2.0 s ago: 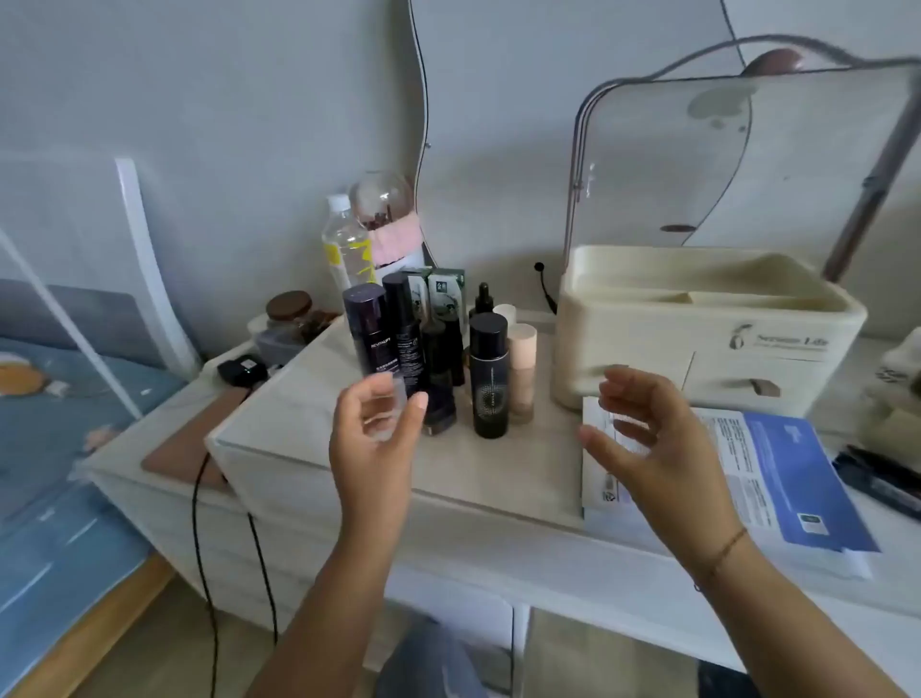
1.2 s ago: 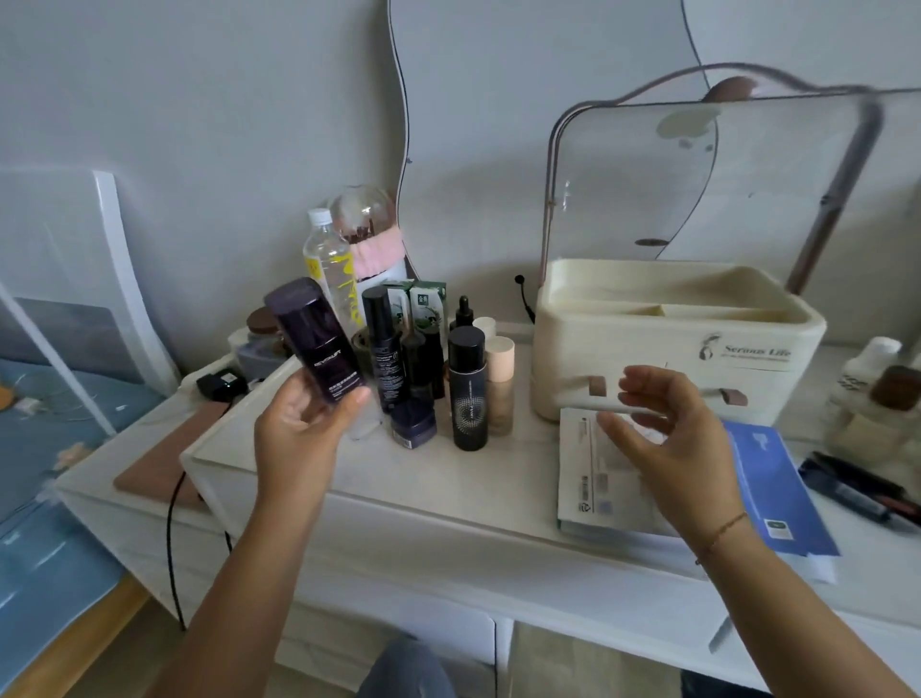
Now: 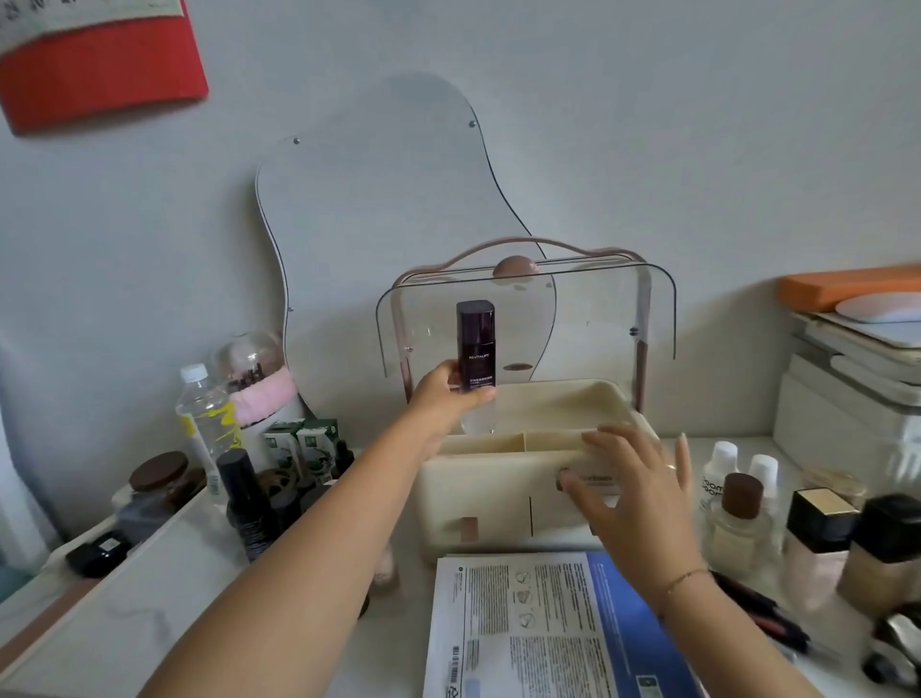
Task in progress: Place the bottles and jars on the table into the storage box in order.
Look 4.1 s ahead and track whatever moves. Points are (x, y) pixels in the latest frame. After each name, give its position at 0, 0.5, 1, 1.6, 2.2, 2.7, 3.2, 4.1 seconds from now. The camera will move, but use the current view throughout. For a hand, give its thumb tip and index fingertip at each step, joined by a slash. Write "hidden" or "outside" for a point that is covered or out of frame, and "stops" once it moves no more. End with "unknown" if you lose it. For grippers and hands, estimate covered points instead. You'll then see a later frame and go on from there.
tall purple gradient bottle: (476, 364) (474, 363) (453, 364) (444, 363) (437, 362) stops
tall black spray bottle: (247, 504) (247, 504) (247, 504) (247, 504) (247, 504) (215, 503) (424, 478) (481, 363)
left hand: (495, 390)/(477, 367) (483, 399)/(460, 378) (483, 487)/(478, 430) (487, 487)/(479, 431) (243, 519)/(210, 505) (252, 509)/(236, 494) (462, 519)/(452, 472) (476, 455)/(484, 440)
right hand: (563, 472)/(578, 435) (474, 395)/(480, 373) (443, 398)/(454, 377) (439, 404)/(463, 380) (487, 576)/(491, 549) (511, 606)/(509, 589) (434, 565)/(437, 492) (477, 400)/(485, 381)

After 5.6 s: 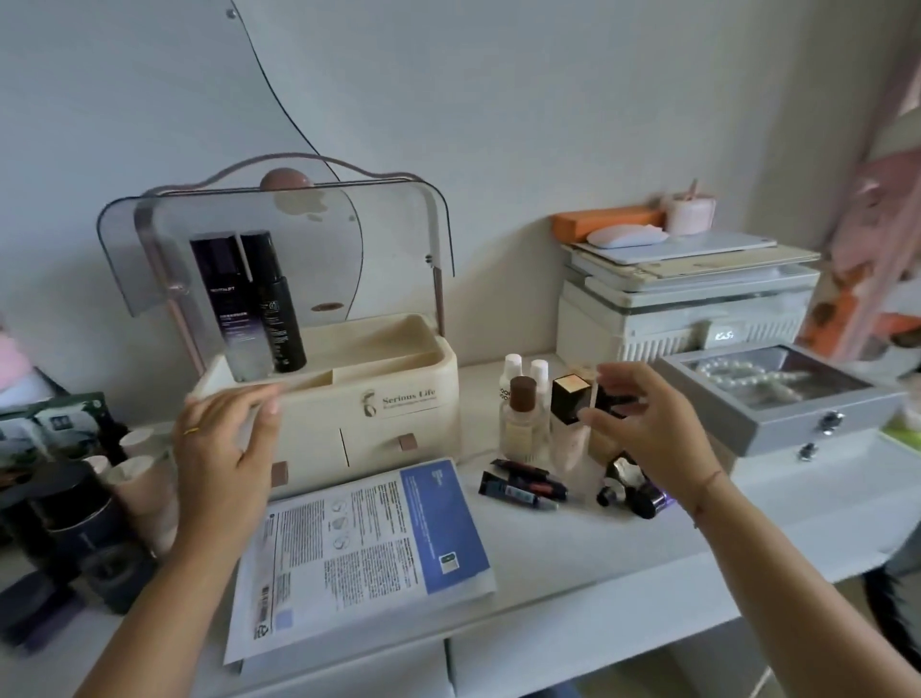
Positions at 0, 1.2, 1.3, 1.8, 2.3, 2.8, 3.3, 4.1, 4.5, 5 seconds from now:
slim foundation bottle with black and gold cap: (568, 420) (320, 300) (318, 310) (328, 306) stops
wide foundation bottle with black cap: (612, 410) (612, 410) (612, 410) (612, 410) (612, 410) (612, 410) (620, 411) (381, 298) (381, 312) (382, 308)
right hand: (578, 414)/(594, 369) (334, 316)/(326, 299) (331, 320)/(324, 304) (338, 313)/(339, 298) (337, 320)/(350, 298) (583, 392)/(620, 365) (593, 408)/(622, 401) (368, 304)/(391, 268) (373, 309)/(399, 293) (382, 317)/(402, 309)

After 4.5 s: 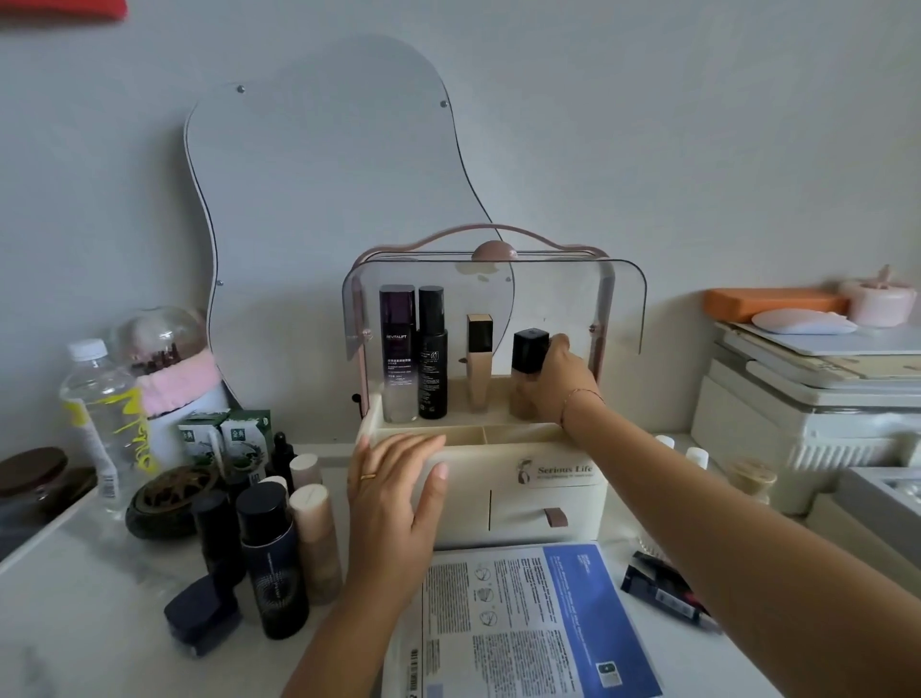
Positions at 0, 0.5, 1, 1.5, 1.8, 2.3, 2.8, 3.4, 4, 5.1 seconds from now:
slim foundation bottle with black and gold cap: (479, 361) (479, 361) (479, 361) (479, 361) (480, 348) (511, 351) (516, 351) stops
wide foundation bottle with black cap: (528, 373) (531, 369) (536, 364) (546, 363) stops
dark navy round bottle: (273, 561) (273, 561) (273, 561) (273, 561) (273, 561) (273, 561) (273, 561) (273, 561) (273, 561) (462, 423)
left hand: (438, 458)/(445, 434) (439, 459)/(445, 433) (440, 459)/(447, 433) (441, 460)/(446, 433) (441, 460)/(446, 433) (441, 461)/(445, 432) (440, 461)/(445, 432) (441, 461)/(446, 432) (353, 508)/(344, 485) (490, 469)/(456, 420)
right hand: (521, 369)/(546, 355) (531, 379)/(550, 372) (499, 409)/(499, 385) (489, 408)/(499, 375) (448, 400)/(455, 370) (468, 393)/(488, 361) (478, 403)/(490, 373) (479, 403)/(487, 397) (471, 414)/(457, 407) (441, 508)/(444, 456)

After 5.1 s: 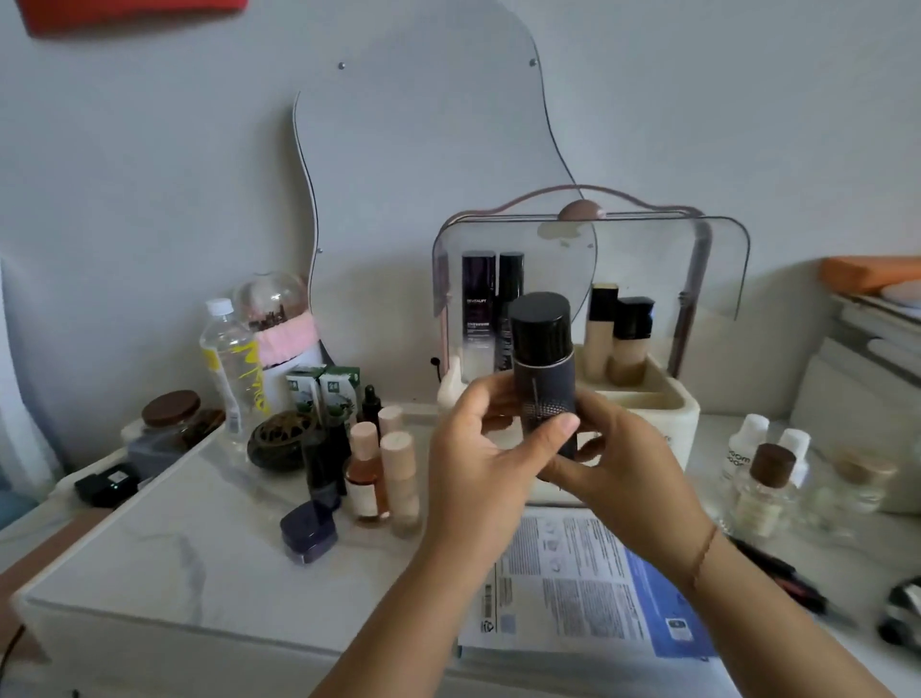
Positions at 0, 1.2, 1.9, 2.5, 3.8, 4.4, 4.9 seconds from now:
dark navy round bottle: (545, 374) (559, 330) (557, 316) (543, 317) (549, 299) stops
beige round bottle: (401, 484) (401, 484) (401, 484) (401, 484) (401, 484) (414, 463) (612, 314)
left hand: (572, 418)/(538, 373) (556, 383)/(544, 361) (569, 358)/(546, 353) (550, 359)/(531, 356) (417, 470)/(382, 436) (431, 466)/(406, 431) (630, 306)/(599, 270)
right hand: (522, 452)/(526, 406) (570, 371)/(580, 373) (603, 412)/(605, 391) (606, 413)/(611, 387) (600, 449)/(607, 410) (594, 443)/(603, 399) (583, 340)/(593, 340)

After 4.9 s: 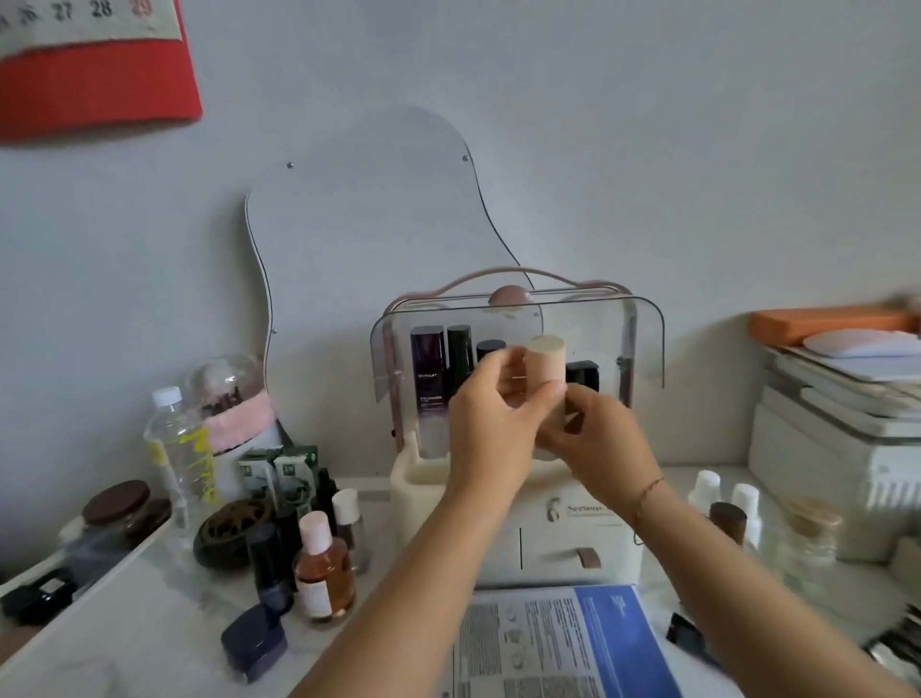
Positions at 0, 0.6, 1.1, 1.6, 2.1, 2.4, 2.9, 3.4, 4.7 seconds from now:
slim foundation bottle with black and gold cap: (549, 387) (549, 387) (541, 388) (530, 396) (529, 386) (531, 385) (519, 387) stops
beige round bottle: (545, 391) (567, 404) (567, 404) (554, 404) (548, 396) stops
amber bottle with pink cap: (324, 571) (324, 571) (324, 571) (324, 571) (324, 571) (324, 571) (324, 571) (326, 555) (481, 419)
left hand: (561, 383)/(532, 348) (540, 367)/(543, 333) (542, 370)/(543, 341) (523, 365)/(536, 355) (505, 381)/(532, 341) (517, 381)/(534, 334) (345, 555)/(315, 532) (354, 559)/(316, 539) (440, 486)/(436, 465)
right hand: (524, 416)/(533, 415) (563, 426)/(572, 425) (570, 413)/(576, 420) (577, 421)/(576, 425) (570, 416)/(565, 421) (567, 415)/(565, 422) (525, 617)/(521, 615) (505, 655)/(501, 628) (462, 441)/(475, 423)

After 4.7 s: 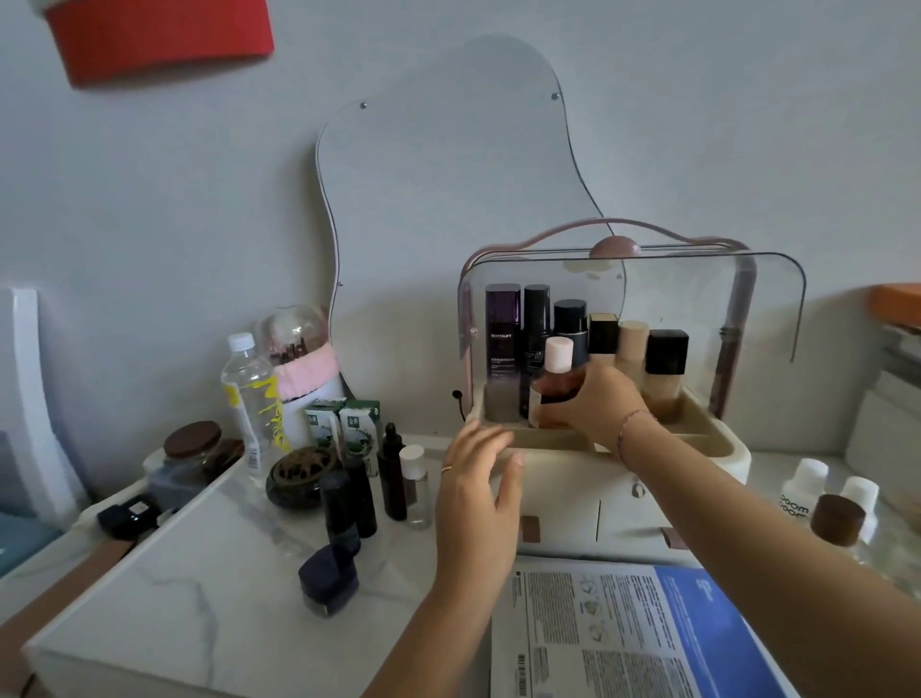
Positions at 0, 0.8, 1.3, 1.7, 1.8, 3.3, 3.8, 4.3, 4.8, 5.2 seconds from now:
amber bottle with pink cap: (555, 386) (524, 385) stops
clear bottle with brown cap: (835, 524) (835, 524) (835, 524) (835, 524) (835, 524) (593, 395) (576, 393) stops
glass jar with wooden lid: outside outside outside outside outside outside outside outside outside (743, 418)
left hand: (517, 451)/(512, 429) (510, 463)/(503, 417) (349, 498)/(298, 474) (566, 522)/(543, 470) (591, 509)/(571, 466) (577, 474)/(580, 448) stops
right hand: (534, 407)/(546, 390) (521, 409)/(543, 382) (579, 458)/(593, 407) (903, 559)/outside (891, 548)/outside (574, 405)/(595, 391) (594, 411)/(616, 370) (901, 550)/outside outside (672, 453)/(699, 388)

